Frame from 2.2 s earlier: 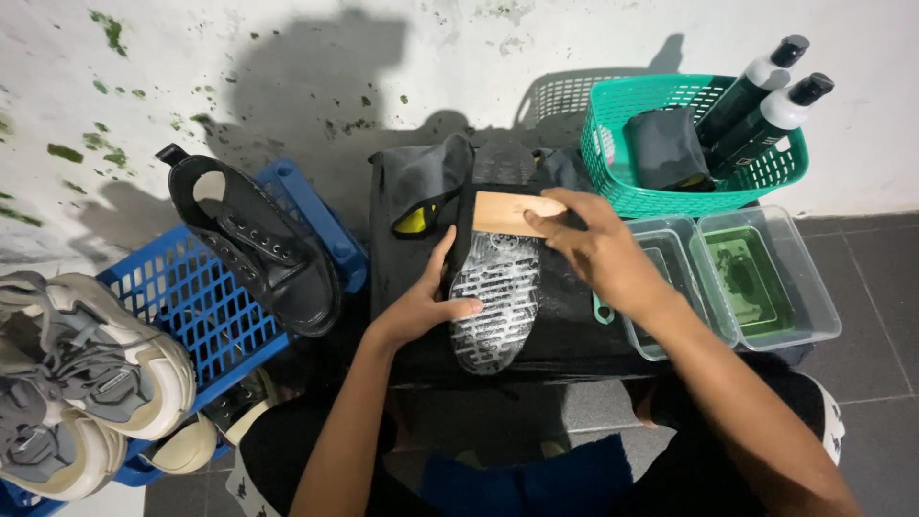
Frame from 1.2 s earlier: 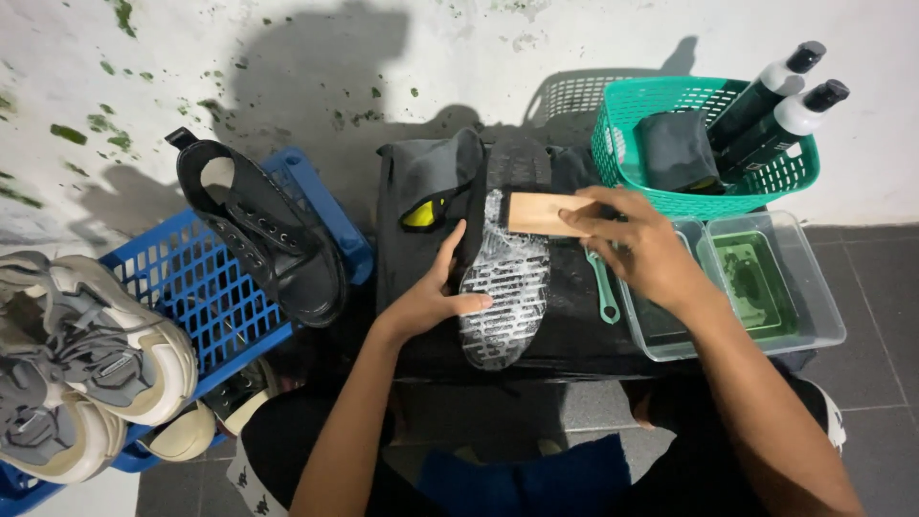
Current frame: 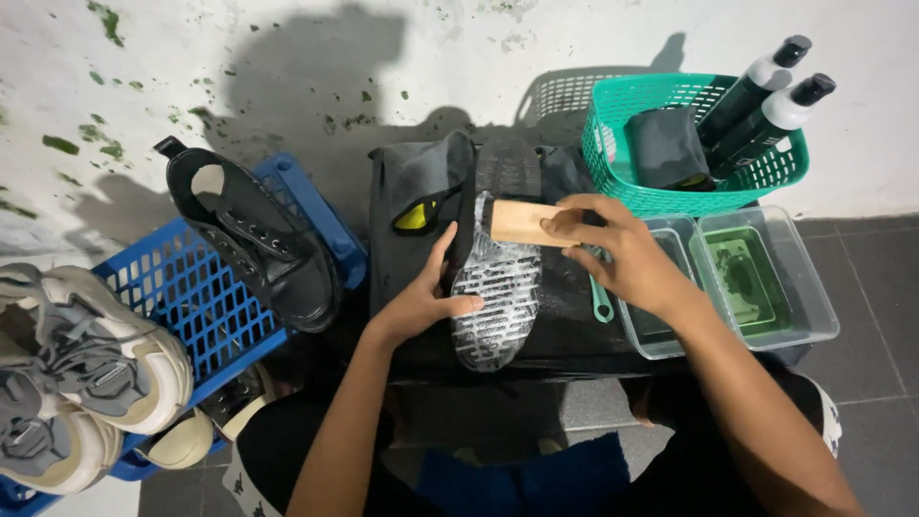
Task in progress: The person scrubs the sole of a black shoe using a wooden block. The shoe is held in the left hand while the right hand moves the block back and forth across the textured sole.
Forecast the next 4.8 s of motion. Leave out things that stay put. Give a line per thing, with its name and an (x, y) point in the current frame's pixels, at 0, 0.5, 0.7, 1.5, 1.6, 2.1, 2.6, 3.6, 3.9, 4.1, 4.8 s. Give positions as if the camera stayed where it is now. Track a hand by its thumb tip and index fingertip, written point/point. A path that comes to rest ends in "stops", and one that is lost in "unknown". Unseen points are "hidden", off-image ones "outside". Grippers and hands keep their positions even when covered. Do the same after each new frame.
wooden block brush: (536, 224) (543, 217) (539, 216) (536, 228) (541, 221) (538, 248) (537, 285) (521, 303) (524, 302) (527, 309) (508, 295)
left hand: (489, 311)/(460, 225) (488, 307)/(460, 225) (487, 304)/(461, 226) (473, 301)/(452, 222) (471, 301)/(451, 224) (473, 298)/(454, 224) (472, 293)/(452, 223) (475, 292)/(455, 222) (476, 291)/(455, 221) (472, 289)/(452, 222) (468, 280)/(450, 220)
right hand: (567, 249)/(549, 236) (573, 243)/(559, 226) (572, 236)/(555, 227) (569, 251)/(553, 239) (572, 244)/(557, 231) (570, 263)/(551, 246) (574, 278)/(544, 268) (565, 296)/(530, 293) (568, 294)/(531, 290) (568, 297)/(530, 294) (557, 297)/(523, 290)

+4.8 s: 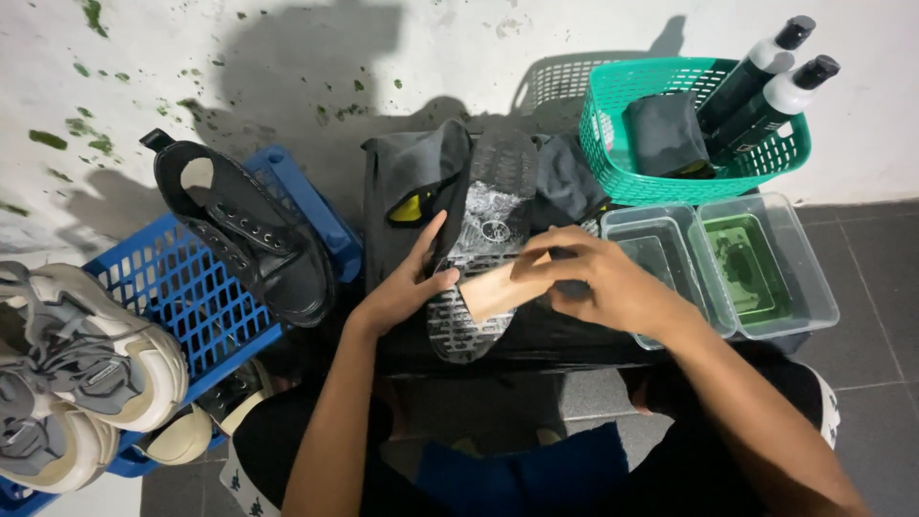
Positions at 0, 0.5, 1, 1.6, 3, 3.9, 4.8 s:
wooden block brush: (505, 287) (474, 329) (455, 332) (460, 300) (512, 233) (521, 236) (532, 215)
left hand: (466, 273)/(447, 211) (456, 266)/(448, 216) (444, 252)/(445, 214) (435, 252)/(437, 216) (451, 258)/(454, 214) (464, 269)/(447, 213) (460, 269)/(445, 216)
right hand: (556, 289)/(521, 282) (523, 326)/(486, 326) (506, 339)/(500, 337) (504, 323)/(505, 322) (543, 270)/(540, 255) (556, 260)/(532, 235) (566, 243)/(552, 234)

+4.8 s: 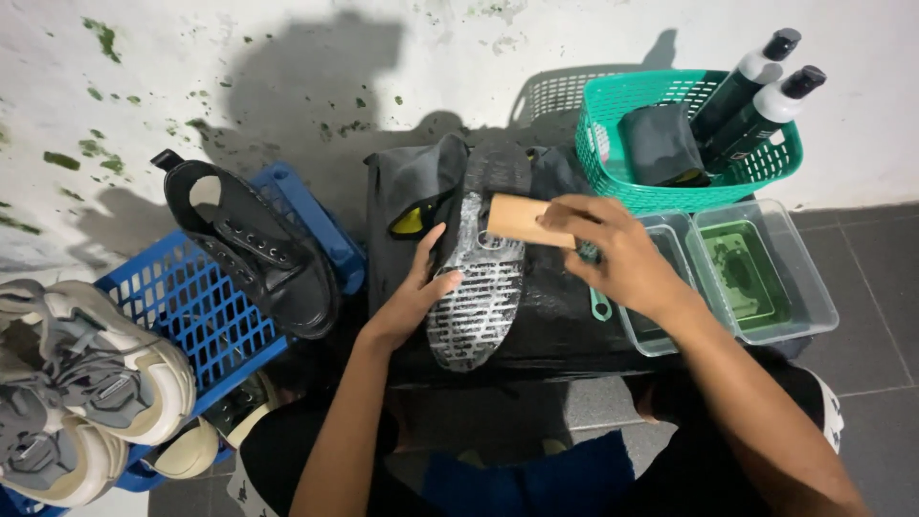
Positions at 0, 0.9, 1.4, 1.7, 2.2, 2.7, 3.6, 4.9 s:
wooden block brush: (533, 221) (538, 240) (532, 259) (525, 269) (522, 305) (518, 276) (524, 225) (518, 225)
right hand: (567, 248)/(553, 239) (572, 260)/(550, 242) (567, 263)/(555, 259) (567, 276)/(547, 276) (565, 305)/(547, 310) (565, 287)/(538, 289) (556, 258)/(535, 238) (548, 253)/(530, 239)

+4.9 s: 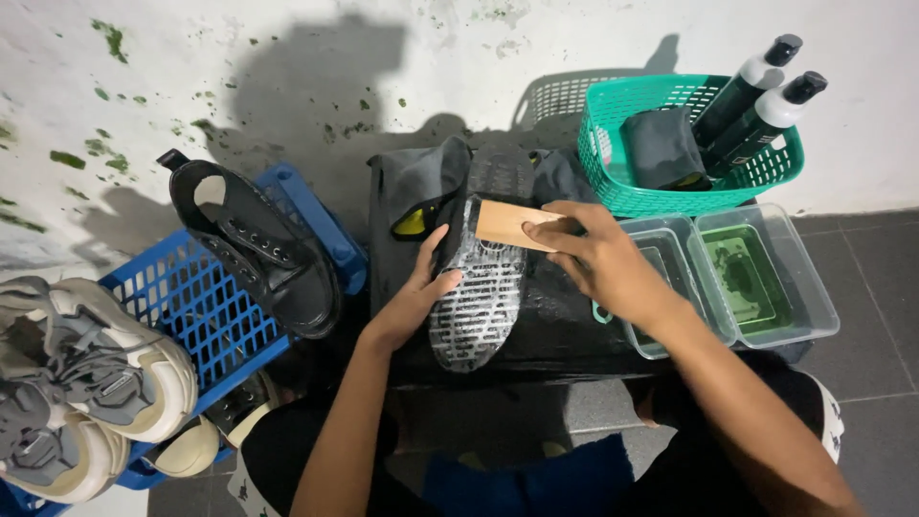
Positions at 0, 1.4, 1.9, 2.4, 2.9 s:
right hand: (549, 254)/(531, 240) (555, 255)/(528, 228) (553, 260)/(522, 230) (555, 251)/(524, 222) (545, 274)/(522, 235)

